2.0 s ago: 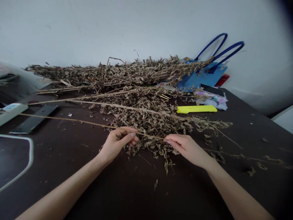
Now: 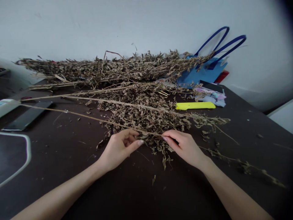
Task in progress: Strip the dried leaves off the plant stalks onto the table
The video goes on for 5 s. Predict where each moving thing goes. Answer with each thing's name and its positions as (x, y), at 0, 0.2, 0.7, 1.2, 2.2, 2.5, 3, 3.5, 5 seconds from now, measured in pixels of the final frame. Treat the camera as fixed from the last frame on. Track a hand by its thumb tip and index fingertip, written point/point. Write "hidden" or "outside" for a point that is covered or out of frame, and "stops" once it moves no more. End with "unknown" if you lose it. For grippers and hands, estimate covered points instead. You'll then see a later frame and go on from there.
long thin dried plant stalk: (143, 132) (143, 137) (146, 139) (145, 136) (143, 134) (143, 134) (141, 131) (142, 129) (132, 122)
left hand: (141, 141)/(140, 135) (139, 136)/(138, 127) (142, 141)/(143, 137) (140, 138)/(140, 137) (137, 135)/(141, 135) (136, 136)/(140, 137) (133, 133)/(137, 133) (131, 131)/(137, 129) (124, 121)/(123, 122)
right hand: (167, 138)/(162, 138) (165, 141)/(160, 141) (162, 143)/(157, 144) (164, 140)/(159, 141) (165, 140)/(159, 141) (164, 141)/(159, 142) (166, 140)/(161, 141) (165, 138)/(162, 140) (172, 133)/(168, 134)

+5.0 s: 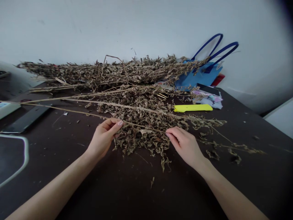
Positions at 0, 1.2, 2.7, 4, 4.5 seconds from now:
long thin dried plant stalk: (130, 124) (129, 126) (116, 130) (113, 129) (114, 124)
left hand: (123, 123)/(122, 124) (125, 128)/(126, 127) (136, 136)/(136, 140) (133, 137)/(133, 143) (135, 141)/(137, 143)
right hand: (170, 134)/(166, 136) (165, 139)/(162, 140) (161, 145)/(157, 146) (161, 144)/(158, 146) (163, 141)/(160, 145)

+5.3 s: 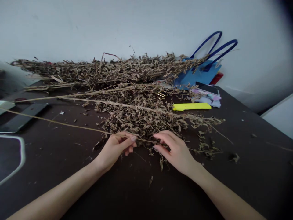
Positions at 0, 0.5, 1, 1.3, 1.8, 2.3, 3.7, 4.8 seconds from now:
long thin dried plant stalk: (108, 133) (107, 132) (106, 131) (106, 133) (105, 132) (106, 131) (100, 130) (95, 123)
left hand: (137, 138)/(137, 141) (133, 133)/(131, 141) (132, 133)/(132, 137) (136, 136)/(137, 136) (136, 138)/(131, 147) (139, 145)/(139, 144) (136, 137)/(137, 143) (138, 140)/(138, 146)
right hand: (157, 145)/(154, 138) (160, 141)/(158, 139) (162, 139)/(159, 139) (161, 140)/(158, 141) (159, 143)/(156, 144) (161, 140)/(157, 142) (154, 147)/(154, 148) (154, 149)/(151, 151)

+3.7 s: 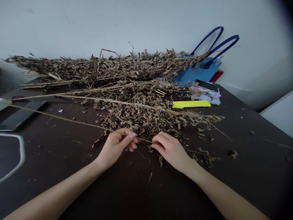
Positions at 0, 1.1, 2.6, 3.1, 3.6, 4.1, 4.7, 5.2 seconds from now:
long thin dried plant stalk: (98, 127) (93, 120) (91, 117) (92, 119) (92, 121) (92, 119) stops
left hand: (136, 135)/(136, 140) (137, 137)/(137, 143) (133, 132)/(133, 138) (139, 139)/(140, 149) (140, 140)/(141, 150) (139, 139)/(139, 145) (136, 135)/(134, 141) (136, 136)/(136, 141)
right hand: (153, 144)/(154, 145) (153, 146)/(150, 148) (159, 143)/(156, 144) (156, 145)/(153, 148) (156, 142)/(158, 149) (161, 137)/(158, 139) (159, 148)/(156, 143) (159, 140)/(158, 146)

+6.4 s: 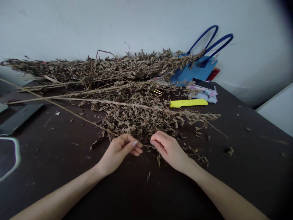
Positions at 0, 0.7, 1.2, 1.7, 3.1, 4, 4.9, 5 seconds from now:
long thin dried plant stalk: (88, 121) (85, 120) (89, 121) (85, 124) (87, 132) stops
left hand: (139, 142)/(140, 147) (131, 134)/(132, 137) (131, 133)/(132, 136) (132, 135)/(133, 136) (134, 138)/(137, 142) (131, 133)/(133, 137) stops
right hand: (154, 141)/(153, 146) (158, 135)/(155, 135) (158, 138)/(157, 140) (157, 139)/(154, 142) (163, 135)/(156, 134) (159, 139)/(155, 141) (159, 142)/(152, 141) (159, 142)/(152, 141)

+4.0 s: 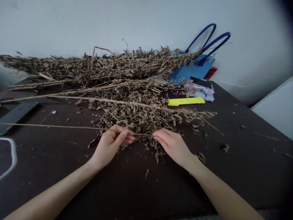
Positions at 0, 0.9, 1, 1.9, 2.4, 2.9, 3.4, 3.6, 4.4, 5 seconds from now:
long thin dried plant stalk: (83, 128) (84, 128) (84, 129) (85, 129) (85, 128) (85, 128) (85, 134) stops
left hand: (129, 131)/(131, 135) (130, 132)/(131, 136) (130, 132)/(131, 136) (131, 134)/(134, 138) (131, 134)/(133, 138) (131, 133)/(133, 137) (136, 139)/(136, 141) (134, 138)/(134, 140) (138, 142)/(138, 145) (137, 141)/(138, 145)
right hand: (157, 137)/(153, 138) (156, 139)/(150, 139) (156, 139)/(150, 139) (155, 139)/(150, 139) (163, 132)/(156, 131) (154, 141)/(148, 136) (152, 144)/(147, 142) (159, 137)/(153, 136) (153, 143)/(150, 146) (156, 138)/(152, 141)

